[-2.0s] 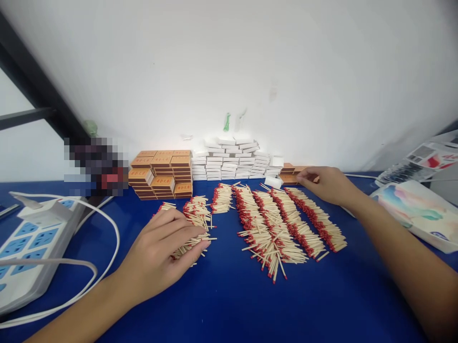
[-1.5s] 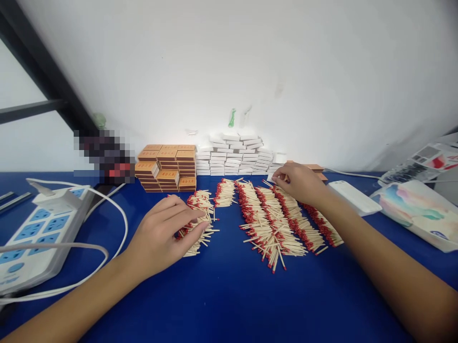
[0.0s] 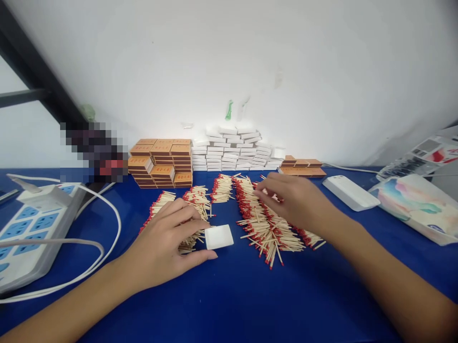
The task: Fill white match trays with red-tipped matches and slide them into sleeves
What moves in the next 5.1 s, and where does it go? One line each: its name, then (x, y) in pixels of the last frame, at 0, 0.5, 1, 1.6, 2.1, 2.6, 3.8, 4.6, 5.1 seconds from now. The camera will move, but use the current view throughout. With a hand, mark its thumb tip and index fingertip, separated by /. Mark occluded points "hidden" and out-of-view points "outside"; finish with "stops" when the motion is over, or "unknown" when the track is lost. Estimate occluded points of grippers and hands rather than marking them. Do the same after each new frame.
white match tray: (219, 236) (217, 236) (213, 232) (211, 229) (210, 225) (211, 229) (215, 250) stops
red-tipped match: hidden hidden hidden hidden (217, 221) (214, 230) (218, 257) stops
left hand: (213, 251)/(213, 232) (211, 246)/(212, 228) (209, 242)/(209, 225) (208, 238)/(207, 220) (208, 235)/(205, 218) (210, 239)/(207, 222) (215, 261)/(215, 242) (214, 259)/(213, 239) (214, 258)/(213, 239)
right hand: (257, 192)/(260, 199) (239, 189)/(240, 193) (226, 189)/(230, 194) (229, 193)/(235, 199) (223, 220)/(224, 224) (221, 230)/(223, 233) (226, 218)/(229, 223) (226, 219)/(223, 221) (225, 220)/(224, 223)

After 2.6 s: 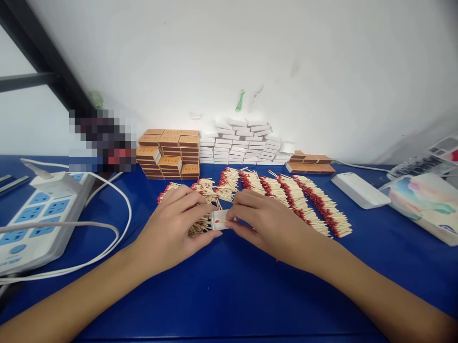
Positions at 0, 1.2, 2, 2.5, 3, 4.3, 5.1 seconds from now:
white match tray: (222, 219) (227, 238) (227, 237) (226, 237) (225, 236) (223, 224) (228, 242)
red-tipped match: (223, 221) (227, 246) (227, 245) (226, 245) (225, 244) hidden hidden
red-tipped match: hidden (224, 203) (223, 208) (223, 210) (225, 212) (225, 228) hidden
left hand: (219, 229)/(217, 213) (224, 250)/(224, 233) (222, 248)/(222, 230) (223, 247)/(222, 230) (222, 247)/(221, 229) (221, 236)/(220, 217) (225, 253)/(224, 236)
right hand: (230, 221)/(231, 225) (234, 210)/(237, 215) (234, 211)/(231, 213) (232, 212)/(232, 215) (233, 212)/(233, 217) (231, 228)/(234, 229) (230, 208)/(228, 208)

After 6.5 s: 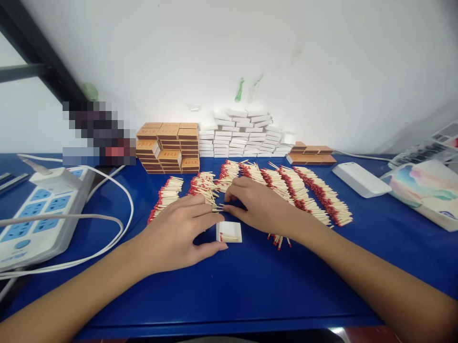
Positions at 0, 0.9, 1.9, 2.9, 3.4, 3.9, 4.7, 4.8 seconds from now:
white match tray: (229, 232) (229, 229) (223, 203) (209, 182) (210, 184) (211, 185) (213, 188) (213, 188)
red-tipped match: (225, 205) (234, 204) (224, 201) hidden hidden hidden hidden hidden
left hand: (225, 242)/(224, 225) (225, 240)/(225, 222) (218, 214)/(218, 193) (208, 193)/(202, 180) (210, 195)/(204, 181) (210, 196)/(204, 181) stops
right hand: (228, 203)/(232, 206) (238, 200)/(239, 204) (232, 198)/(231, 201) (234, 194)/(234, 198) (237, 197)/(238, 201) (228, 200)/(229, 202) (239, 199)/(244, 202) (238, 200)/(244, 204)

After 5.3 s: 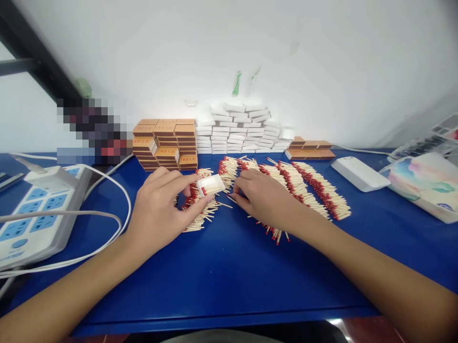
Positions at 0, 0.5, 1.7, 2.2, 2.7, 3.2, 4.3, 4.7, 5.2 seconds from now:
white match tray: (211, 185) (213, 187) (215, 189) (205, 180) (207, 181) (208, 181) (208, 184) (208, 183) (217, 193)
red-tipped match: (232, 198) (231, 198) (217, 188) hidden hidden hidden hidden hidden hidden
right hand: (237, 194)/(240, 198) (234, 198)/(240, 201) (226, 186)/(227, 191) (231, 199)/(235, 204) (227, 189)/(231, 193) (240, 192)/(242, 198) (234, 198)/(235, 199) (235, 196)/(237, 198) (229, 188)/(231, 190)

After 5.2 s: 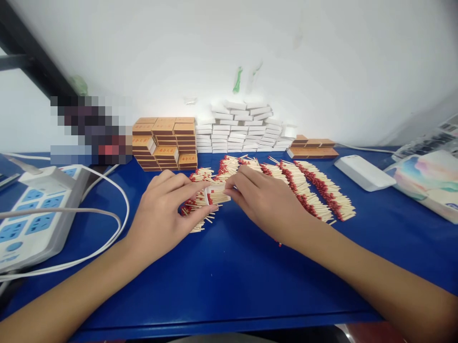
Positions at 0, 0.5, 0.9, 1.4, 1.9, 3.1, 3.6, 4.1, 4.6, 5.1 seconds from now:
white match tray: (218, 193) (208, 181) (207, 183) (219, 194) (221, 197) (207, 179) (207, 179) (217, 191) (200, 174) (205, 179)
red-tipped match: hidden (231, 193) (229, 195) (221, 194) hidden hidden hidden hidden hidden hidden
left hand: (213, 205)/(211, 185) (208, 195)/(204, 176) (209, 193)/(201, 178) (215, 205)/(212, 185) (216, 210)/(213, 188) (207, 190)/(202, 176) (206, 190)/(200, 178) (213, 202)/(210, 185) (201, 185)/(195, 171) (204, 189)/(198, 175)
right hand: (229, 188)/(232, 190) (237, 181)/(237, 185) (237, 193)/(240, 195) (231, 189)/(234, 188) (228, 192)/(228, 194) (230, 189)/(233, 191) (233, 189)/(236, 191) (233, 183)/(233, 187) (231, 182)/(230, 185) (226, 186)/(228, 188)

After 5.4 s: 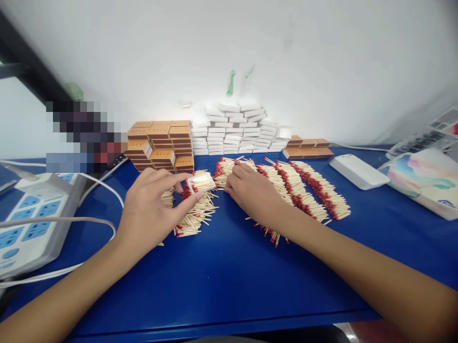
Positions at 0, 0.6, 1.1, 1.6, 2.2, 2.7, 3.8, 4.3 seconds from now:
white match tray: (201, 182) (209, 192) (204, 185) (203, 184) (203, 186) (212, 198) (202, 183) (202, 182)
left hand: (200, 193)/(194, 179) (207, 203)/(203, 184) (204, 197)/(198, 179) (204, 196)/(197, 178) (204, 197)/(197, 180) (211, 207)/(207, 190) (203, 195)/(197, 179) (201, 192)/(194, 179)
right hand: (231, 185)/(231, 190) (228, 183)/(230, 187) (234, 180)/(236, 183) (234, 184)/(236, 182) (238, 182)/(241, 187) (224, 194)/(223, 200) (232, 181)/(233, 186) (225, 186)/(227, 190)

